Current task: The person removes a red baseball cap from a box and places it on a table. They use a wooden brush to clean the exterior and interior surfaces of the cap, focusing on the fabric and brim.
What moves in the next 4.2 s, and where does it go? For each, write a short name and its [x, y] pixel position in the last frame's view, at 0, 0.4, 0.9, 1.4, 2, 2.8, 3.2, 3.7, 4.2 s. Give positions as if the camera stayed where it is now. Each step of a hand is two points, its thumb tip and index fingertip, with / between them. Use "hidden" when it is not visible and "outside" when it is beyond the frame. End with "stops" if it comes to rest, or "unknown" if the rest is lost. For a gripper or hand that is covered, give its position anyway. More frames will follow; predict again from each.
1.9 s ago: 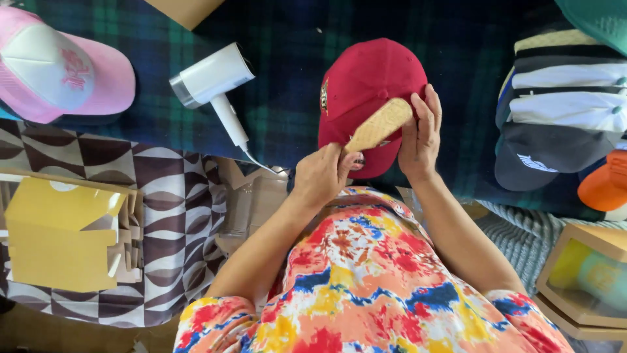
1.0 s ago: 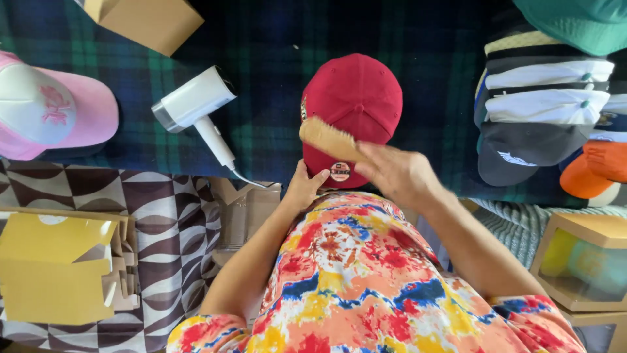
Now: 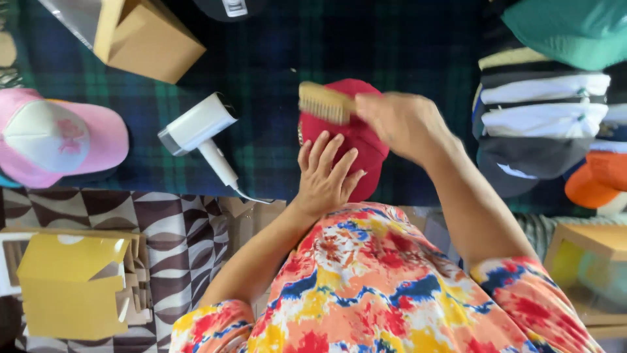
wooden cleaning brush: [331, 104] [394, 97] [410, 126] [362, 146] [390, 179] [363, 204] [408, 209] [415, 199] [415, 199]
round shiny cap sticker: [338, 191] [338, 191] [338, 191] [338, 191] [338, 191] [338, 191] [338, 191] [414, 142] [379, 185]
left hand: [361, 175]/[354, 152] [364, 175]/[359, 151] [362, 176]/[358, 150] [341, 183]/[312, 150] [310, 178]/[314, 175] [307, 182]/[312, 182] [297, 193]/[297, 196] [306, 199]/[302, 193] [335, 198]/[335, 190]
right hand: [368, 110]/[363, 99] [402, 135]/[409, 113] [413, 156]/[409, 147] [385, 169]/[387, 155] [404, 195]/[409, 193] [388, 214]/[390, 209] [429, 200]/[438, 215] [409, 154]/[414, 138] [391, 178]/[384, 186]

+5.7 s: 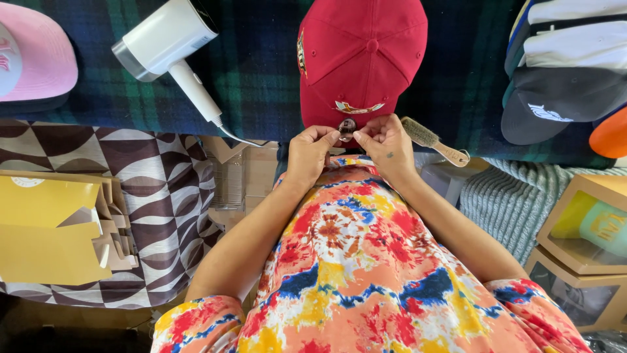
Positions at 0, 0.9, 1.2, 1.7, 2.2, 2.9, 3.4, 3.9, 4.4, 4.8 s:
left hand: [336, 135]/[337, 134] [337, 132]/[335, 133] [337, 132]/[333, 134] [339, 132]/[333, 136] [342, 121]/[299, 104] [346, 114]/[305, 102] [347, 125]/[297, 85] [339, 125]/[298, 87] [349, 133]/[292, 90] [349, 133]/[295, 91]
right hand: [357, 134]/[370, 124] [359, 131]/[370, 127] [358, 131]/[369, 128] [357, 132]/[369, 128] [348, 125]/[397, 97] [355, 113]/[385, 99] [345, 133]/[390, 95] [353, 118]/[389, 101] [344, 128]/[391, 97] [355, 113]/[390, 102]

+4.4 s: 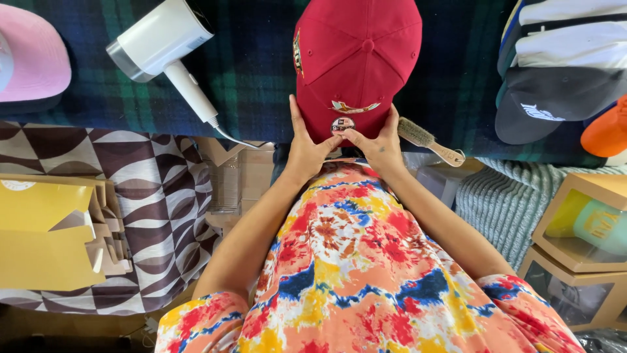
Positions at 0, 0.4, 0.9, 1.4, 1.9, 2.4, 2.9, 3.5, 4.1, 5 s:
wooden cleaning brush: [429, 141] [429, 141] [429, 141] [431, 140] [380, 144] [397, 115] [410, 113] [358, 148] [413, 129] [357, 131]
left hand: [345, 131]/[290, 88] [346, 131]/[293, 89] [344, 129]/[294, 88] [336, 128]/[292, 89] [337, 130]/[306, 100] [335, 131]/[307, 104] [334, 131]/[308, 105] [336, 131]/[312, 106] [339, 129]/[319, 106] [337, 135]/[316, 109]
right hand: [341, 127]/[388, 96] [352, 111]/[387, 101] [372, 123]/[393, 97] [421, 154]/[438, 139] [384, 161]/[396, 133] [390, 134]/[407, 116] [406, 128]/[426, 108] [362, 157]/[374, 139] [398, 147]/[418, 128] [355, 151]/[370, 131]

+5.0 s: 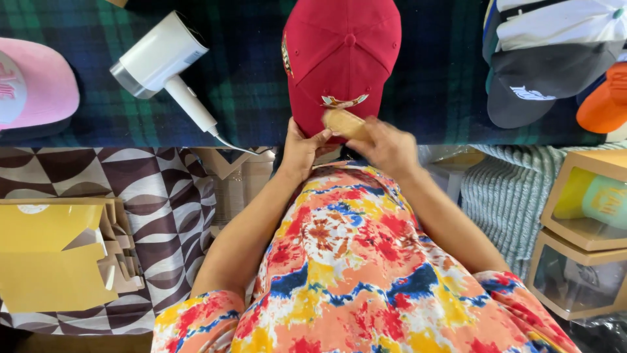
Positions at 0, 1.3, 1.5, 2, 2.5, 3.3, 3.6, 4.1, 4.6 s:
wooden cleaning brush: [351, 126] [301, 135] [335, 147] [326, 138] [268, 119] [253, 83] [273, 93] [234, 76] [250, 93]
left hand: [333, 135]/[311, 113] [312, 160]/[309, 160] [319, 160]/[309, 168] [312, 151]/[300, 158] [265, 135]/[257, 143] [239, 95]/[236, 98] [259, 96]/[252, 89] [220, 86]/[214, 84] [238, 96]/[225, 102]
right hand: [352, 148]/[364, 127] [379, 120]/[393, 110] [352, 125]/[369, 104] [342, 131]/[363, 112] [346, 130]/[365, 112] stops

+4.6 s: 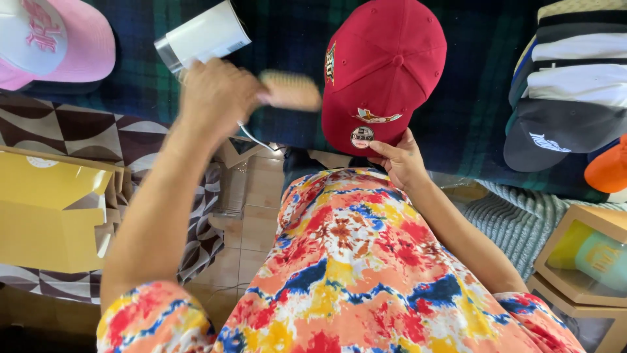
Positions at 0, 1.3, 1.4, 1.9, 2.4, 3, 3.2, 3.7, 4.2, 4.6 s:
wooden cleaning brush: [285, 91] [352, 151] [341, 135] [292, 109] [391, 132] [369, 148] [388, 146] [399, 133] [450, 129] [398, 127]
left hand: [274, 92]/[259, 95] [334, 150]/[313, 153] [324, 143]/[303, 147] [281, 126]/[265, 132] [372, 165]/[376, 156] [347, 132]/[337, 124] [354, 139]/[332, 117] [352, 141]/[335, 121] stops
right hand: [370, 143]/[386, 126] [371, 144]/[387, 128] [370, 144]/[386, 128] [371, 142]/[388, 127] [361, 179]/[369, 160] [379, 162]/[394, 163] [396, 158]/[410, 157] [407, 146]/[427, 146] [443, 144]/[462, 152] [406, 138]/[428, 134]

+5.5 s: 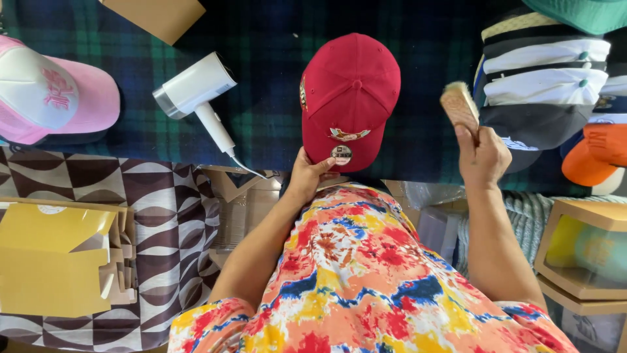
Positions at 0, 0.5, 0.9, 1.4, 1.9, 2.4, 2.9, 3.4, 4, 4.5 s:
wooden cleaning brush: [462, 112] [405, 92] [368, 106] [401, 110] [401, 29] [402, 44] [376, 48] [378, 55] [411, 98] [382, 91]
left hand: [335, 159]/[320, 146] [331, 158]/[308, 143] [365, 136]/[337, 101] [369, 131]/[349, 96] [370, 131]/[361, 100] [370, 130]/[363, 101] [371, 131]/[364, 102] [370, 131]/[363, 102] [370, 131]/[364, 100] [364, 134]/[359, 103]
right hand: [445, 133]/[463, 147] [405, 114]/[418, 120] [381, 125]/[393, 117] [410, 120]/[401, 130] [405, 63]/[414, 34] [414, 60]/[418, 47] [401, 66]/[398, 45] [401, 73]/[400, 53] [416, 110]/[410, 103] [400, 105]/[408, 77]

